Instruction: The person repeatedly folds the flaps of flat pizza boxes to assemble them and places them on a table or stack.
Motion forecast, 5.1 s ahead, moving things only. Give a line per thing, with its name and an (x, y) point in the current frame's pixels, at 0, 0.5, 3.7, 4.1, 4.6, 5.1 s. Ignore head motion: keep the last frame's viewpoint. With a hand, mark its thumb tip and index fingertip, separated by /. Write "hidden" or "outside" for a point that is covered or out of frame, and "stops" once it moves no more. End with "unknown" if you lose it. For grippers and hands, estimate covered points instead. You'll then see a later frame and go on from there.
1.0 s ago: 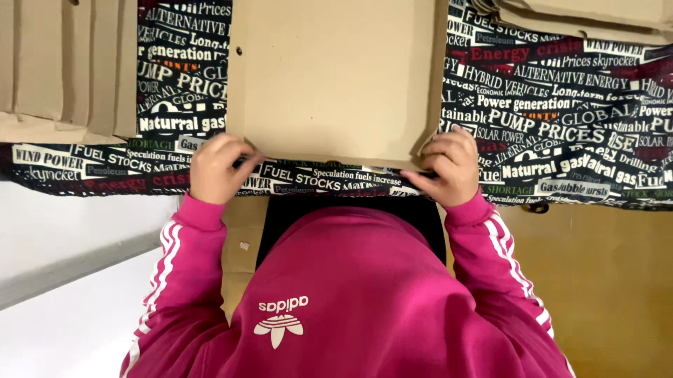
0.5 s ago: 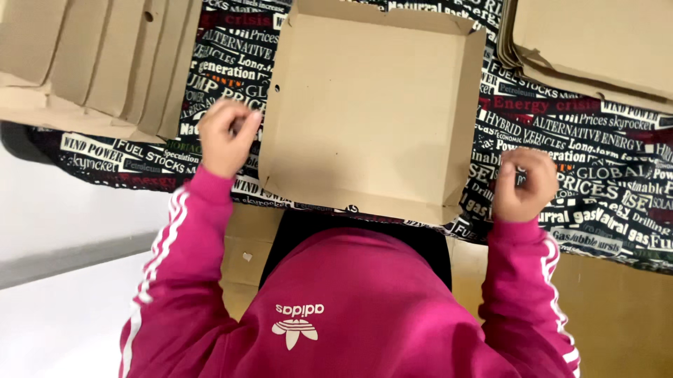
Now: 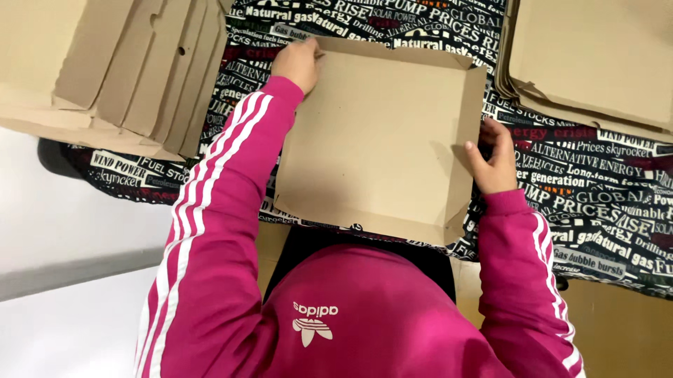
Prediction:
brown cardboard pizza box: (379, 136) (376, 132) (30, 41) (13, 45) (64, 66) (113, 86)
left hand: (323, 56)/(314, 56) (302, 106)/(293, 94) (72, 84)/outside (20, 53)/outside unknown
right hand: (468, 144)/(487, 120) (465, 154)/(468, 157) (595, 99)/(577, 111) unknown

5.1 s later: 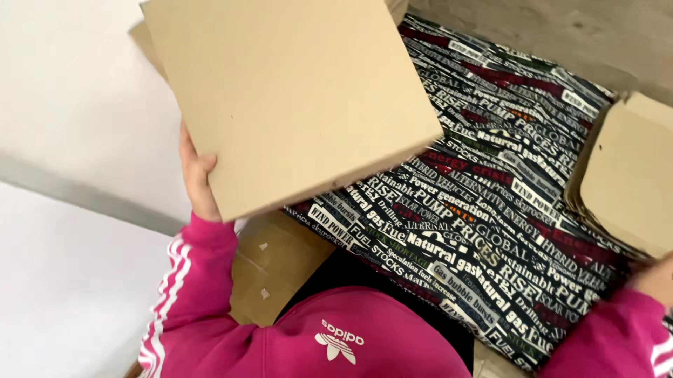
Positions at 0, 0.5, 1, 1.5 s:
brown cardboard pizza box: (294, 94) (453, 221) (468, 208) (505, 189)
left hand: (218, 149)/(187, 105) (381, 200)/(386, 176) (399, 206)/(399, 156) (399, 182)/(406, 149)
right hand: outside/(650, 250) (563, 299)/(554, 256) (552, 282)/(562, 234) (584, 345)/(628, 278)

